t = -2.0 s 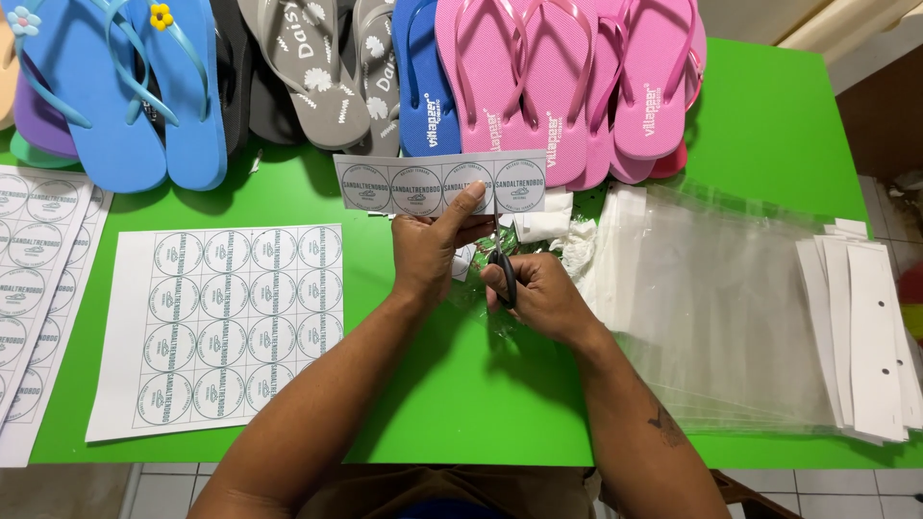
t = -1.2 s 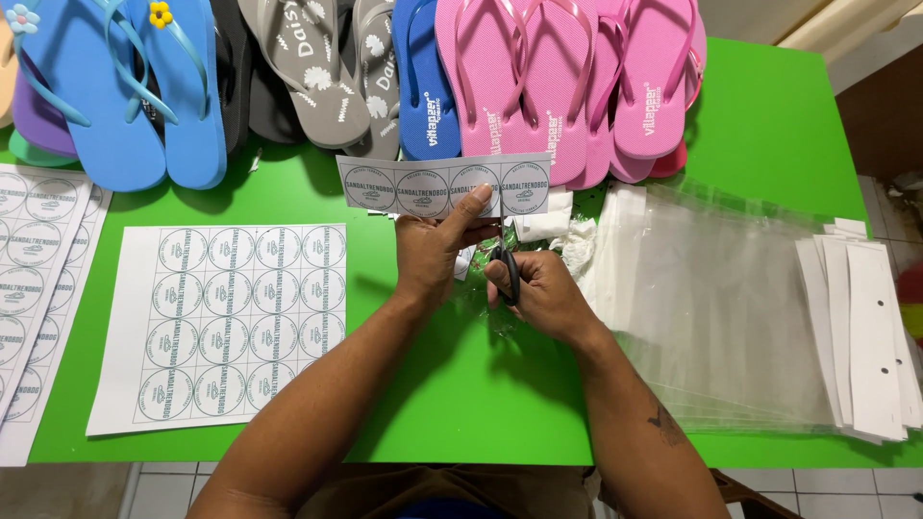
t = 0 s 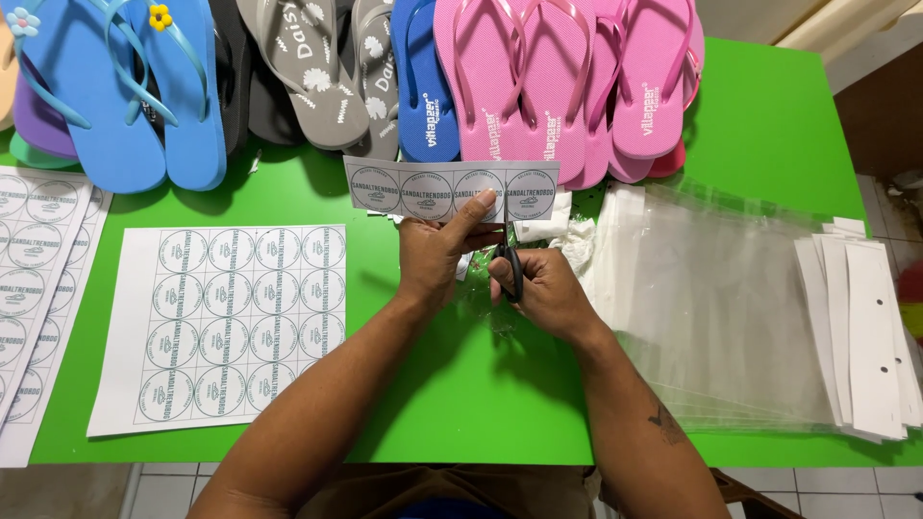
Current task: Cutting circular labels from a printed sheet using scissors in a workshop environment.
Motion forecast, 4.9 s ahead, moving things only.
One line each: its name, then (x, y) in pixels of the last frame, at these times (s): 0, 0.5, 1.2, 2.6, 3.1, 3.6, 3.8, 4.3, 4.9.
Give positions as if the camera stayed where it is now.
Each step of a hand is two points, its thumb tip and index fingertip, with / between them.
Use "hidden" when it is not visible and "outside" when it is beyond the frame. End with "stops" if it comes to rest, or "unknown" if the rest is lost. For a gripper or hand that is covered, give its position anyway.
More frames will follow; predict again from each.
black-handled scissors: (508, 252) (512, 252) (514, 252) (522, 243) (512, 249) (509, 255) (559, 237) (587, 225) (587, 224)
strip of printed labels: (453, 190) (458, 191) (456, 193) (466, 200) (459, 205) (431, 165) (433, 161) (351, 215) (356, 264)
left hand: (497, 194)/(487, 198) (501, 194)/(489, 199) (503, 194)/(493, 199) (513, 206)/(501, 202) (510, 210)/(496, 197) (471, 182)/(452, 171) (480, 188)/(461, 178) (429, 178)/(458, 194) (422, 165)/(446, 173)
right hand: (488, 255)/(490, 296) (490, 254)/(492, 295) (491, 254)/(493, 294) (501, 245)/(501, 285) (488, 254)/(496, 294) (488, 264)/(495, 296) (516, 244)/(531, 220) (533, 218)/(574, 207) (534, 220)/(570, 209)

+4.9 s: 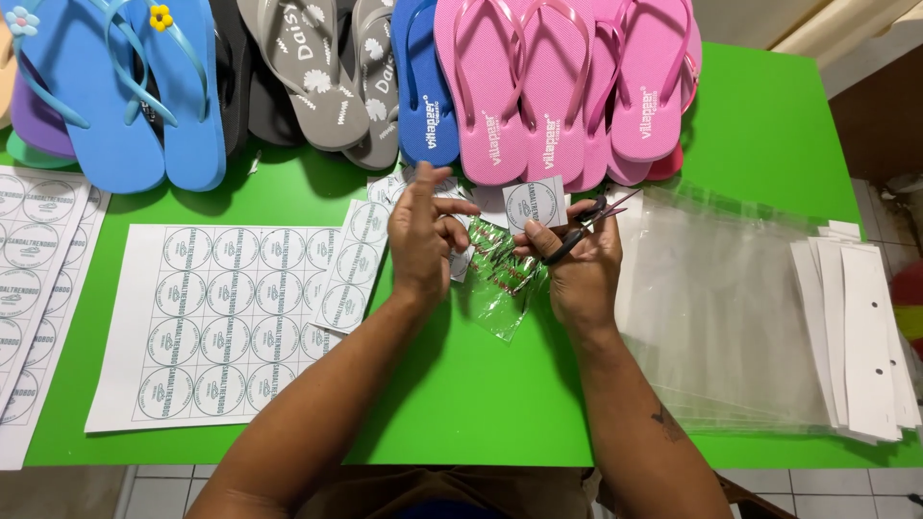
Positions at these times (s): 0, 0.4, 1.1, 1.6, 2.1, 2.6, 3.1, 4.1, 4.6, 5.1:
black-handled scissors: (586, 226) (596, 226) (589, 226) (518, 250) (509, 264) stops
single square paper label: (535, 205) (520, 209) (508, 206) (474, 180) (483, 188) stops
left hand: (422, 167)/(446, 176) (503, 213)/(496, 213) (518, 224)/(510, 223) (484, 194)/(478, 198) (492, 201)/(486, 211) (495, 204)/(485, 217) (495, 205)/(483, 220) (495, 205)/(487, 216) stops
right hand: (534, 223)/(569, 212) (545, 218)/(582, 207) (536, 220)/(573, 210) (505, 245)/(482, 279) (490, 262)/(483, 304) stops

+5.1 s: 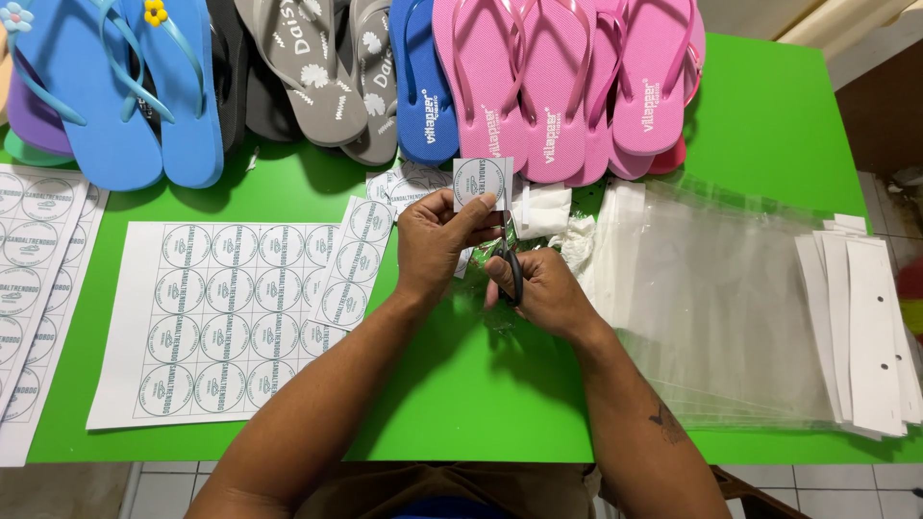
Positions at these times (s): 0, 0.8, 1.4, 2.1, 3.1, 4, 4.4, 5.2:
single square paper label: (482, 183) (479, 183) (475, 197) (475, 195) (472, 200) (475, 204) (474, 204) (479, 210)

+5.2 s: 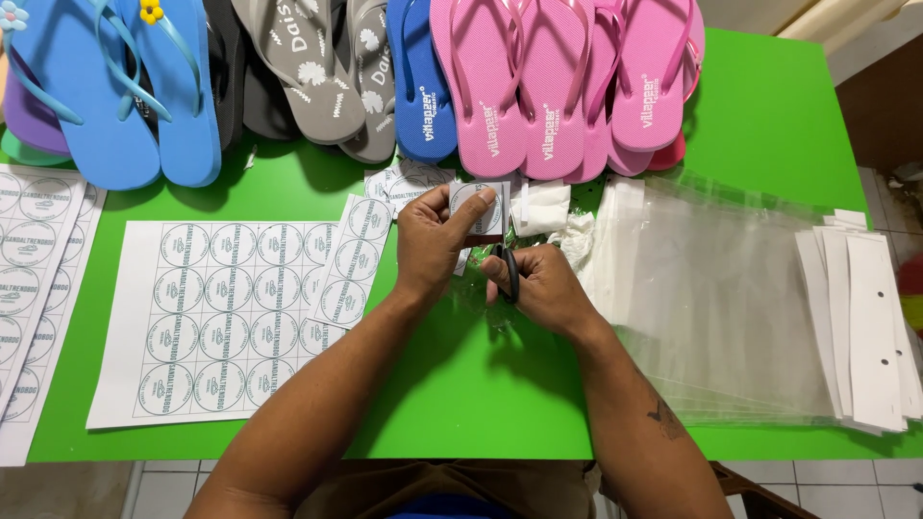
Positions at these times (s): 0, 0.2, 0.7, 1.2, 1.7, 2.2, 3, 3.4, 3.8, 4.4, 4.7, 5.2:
black-handled scissors: (506, 252) (507, 253) (506, 252) (509, 252) (509, 251) (544, 229) (603, 220) (591, 221) stops
single square paper label: (477, 208) (477, 208) (476, 207) (480, 211) (479, 211) (478, 202) (528, 201) (514, 191) stops
left hand: (493, 193)/(485, 199) (489, 195)/(482, 200) (490, 193)/(481, 197) (493, 198)/(484, 205) (492, 198)/(484, 205) (489, 189)/(485, 193) (527, 224)/(519, 220) (515, 210)/(508, 214) (509, 207)/(505, 206) (482, 190)/(497, 199) stops
right hand: (478, 258)/(484, 297) (476, 258)/(484, 297) (477, 257)/(485, 298) (480, 256)/(487, 296) (480, 255)/(487, 295) (502, 225)/(496, 246) (550, 202)/(552, 204) (539, 206)/(541, 208) stops

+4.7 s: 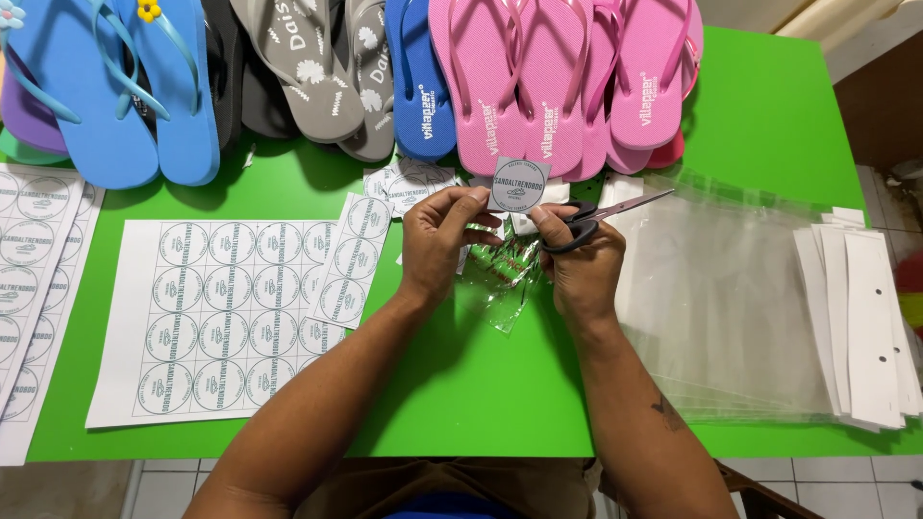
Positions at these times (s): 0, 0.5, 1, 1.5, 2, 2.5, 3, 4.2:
black-handled scissors: (588, 219) (587, 218) (586, 218) (584, 220) (577, 220) (573, 221) stops
single square paper label: (518, 186) (517, 186) (515, 188) (513, 189) (507, 192) (503, 195) (500, 196) (435, 194)
left hand: (483, 192)/(494, 198) (485, 194)/(494, 200) (485, 191)/(490, 198) (484, 190)/(489, 197) (482, 188)/(486, 192) (484, 187)/(480, 189) (484, 187)/(479, 187) (467, 239)/(442, 171)
right hand: (535, 207)/(538, 208) (536, 207)/(538, 209) (534, 206)/(537, 209) (532, 208)/(535, 210) (523, 208)/(528, 211) (520, 212)/(525, 215) stops

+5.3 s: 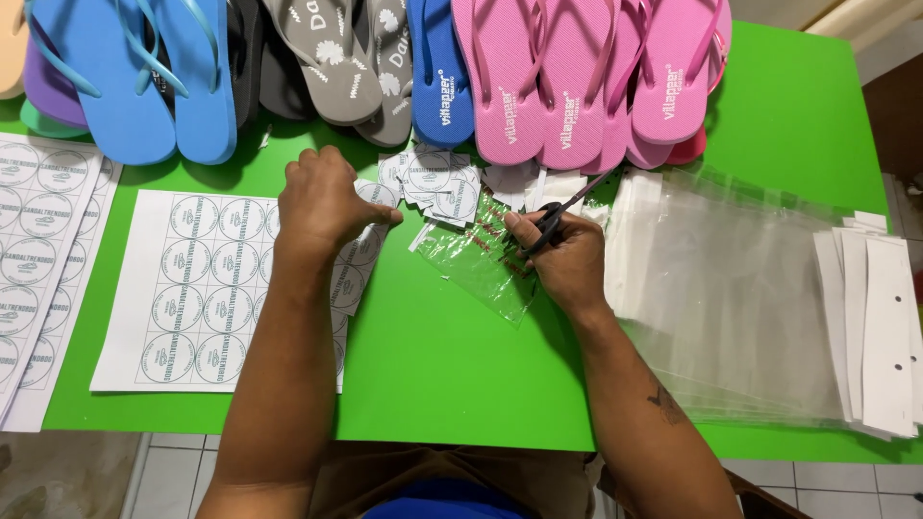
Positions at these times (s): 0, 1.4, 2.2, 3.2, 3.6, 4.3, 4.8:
black-handled scissors: (554, 218) (631, 214) (635, 217) (551, 218) (509, 252) stops
strip of printed labels: (361, 248) (521, 175) (541, 171) (448, 145) (464, 159) (475, 171) (477, 172)
printed sheet of circular labels: (228, 291) (228, 291) (234, 274) (224, 271) stops
left hand: (396, 223)/(345, 183) (519, 209)/(500, 195) (385, 221)/(341, 179) (462, 156)/(461, 178) (478, 167)/(467, 162) (493, 182)/(484, 181) (493, 183)/(482, 181)
right hand: (506, 217)/(517, 222) (583, 185)/(589, 196) (587, 188)/(589, 198) (544, 233)/(505, 250) (493, 259)/(485, 292) stops

